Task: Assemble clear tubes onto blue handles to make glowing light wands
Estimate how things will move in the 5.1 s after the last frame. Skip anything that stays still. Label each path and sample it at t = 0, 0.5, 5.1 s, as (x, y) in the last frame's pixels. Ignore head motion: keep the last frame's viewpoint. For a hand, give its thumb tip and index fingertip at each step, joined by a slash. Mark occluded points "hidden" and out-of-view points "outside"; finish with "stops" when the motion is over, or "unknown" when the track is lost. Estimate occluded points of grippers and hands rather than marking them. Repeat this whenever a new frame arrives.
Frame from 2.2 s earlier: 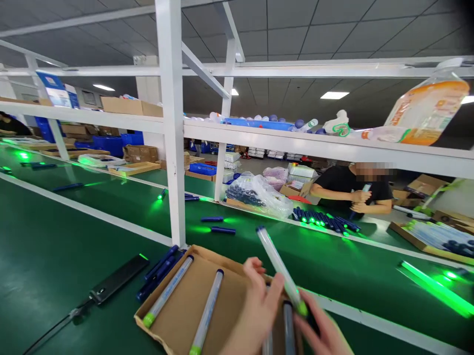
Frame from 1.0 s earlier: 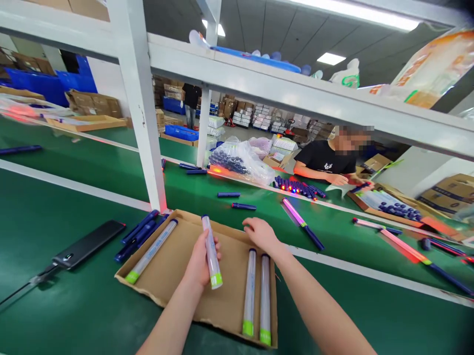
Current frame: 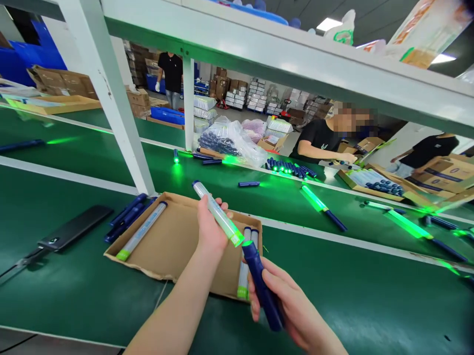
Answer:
clear tube with green band: (218, 213) (223, 218) (304, 191)
blue light handle: (262, 286) (257, 301) (320, 213)
clear tube with green band: (244, 266) (244, 266) (236, 243)
left hand: (208, 195)/(212, 197) (221, 193)/(219, 199) (238, 230)/(236, 225)
right hand: (261, 269)/(249, 273) (256, 285)/(246, 270) (272, 220)/(281, 218)

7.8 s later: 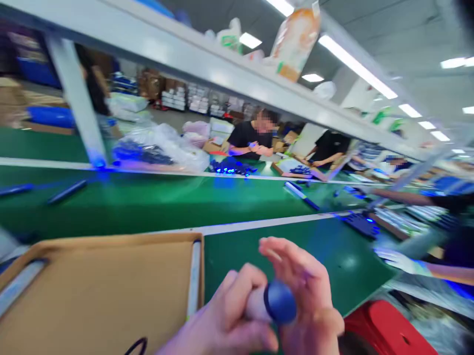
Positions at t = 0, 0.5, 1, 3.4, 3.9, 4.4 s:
clear tube with green band: (263, 304) (219, 216) (201, 182) (295, 194) stops
blue light handle: hidden hidden (215, 203) (313, 211) stops
clear tube with green band: (195, 278) (195, 278) (195, 278) (195, 278) (199, 266) (181, 266)
blue light handle: hidden hidden hidden (224, 256) (226, 294) outside

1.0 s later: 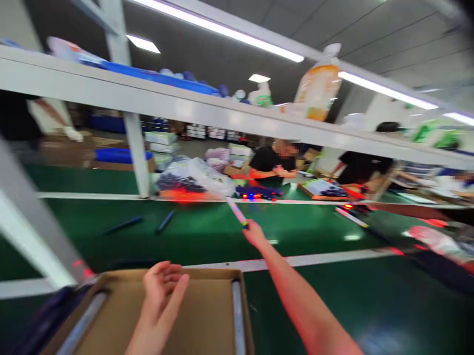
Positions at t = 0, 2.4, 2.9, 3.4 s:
clear tube with green band: (237, 212) (351, 233) stops
blue light handle: (252, 235) (380, 256) stops
blue light handle: hidden (273, 303) outside outside
right hand: (238, 230)/(241, 226) (258, 299)/(256, 295) unknown

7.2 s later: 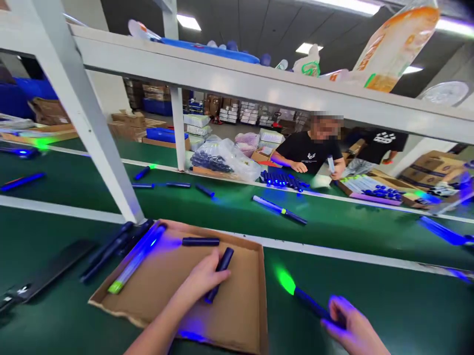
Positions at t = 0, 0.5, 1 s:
clear tube with green band: (137, 258) (137, 258) (173, 239)
blue light handle: (219, 274) (189, 302) (189, 302)
left hand: (226, 271)/(223, 261) (189, 258)/(181, 248) (179, 232)/(178, 239)

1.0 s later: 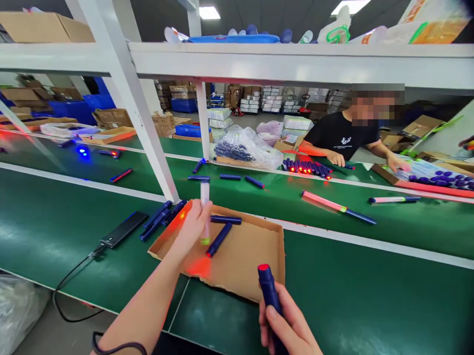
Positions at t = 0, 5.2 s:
left hand: (209, 205)/(208, 212) outside

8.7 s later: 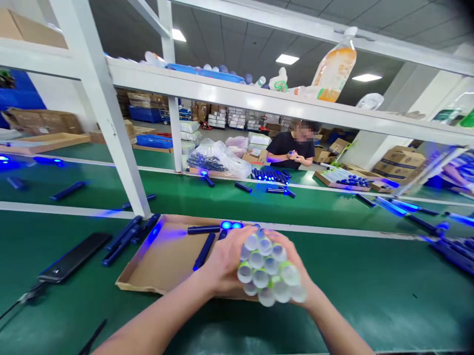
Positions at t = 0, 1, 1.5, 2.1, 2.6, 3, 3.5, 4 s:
bundle of clear tubes: (267, 266) (232, 254) stops
clear tube with green band: hidden hidden hidden (162, 237) (201, 201) (219, 205) (222, 203) (221, 210)
blue light handle: (141, 201) (141, 201) (141, 201) (207, 201) (232, 209) (251, 234) (249, 238) (245, 245)
left hand: (262, 275)/(257, 230) (194, 267)/(224, 250) (194, 217)/(196, 222) (156, 216)/(161, 217) (187, 187)/(196, 191) (210, 186)/(213, 194) (227, 189)/(222, 197) (219, 189)/(220, 201)
right hand: (265, 276)/(269, 237) (269, 260)/(245, 251) (255, 253)/(242, 246) (202, 204)/(203, 201) (238, 221)/(228, 223) (248, 253)/(246, 241) (243, 259)/(243, 251) (242, 262)/(240, 257)

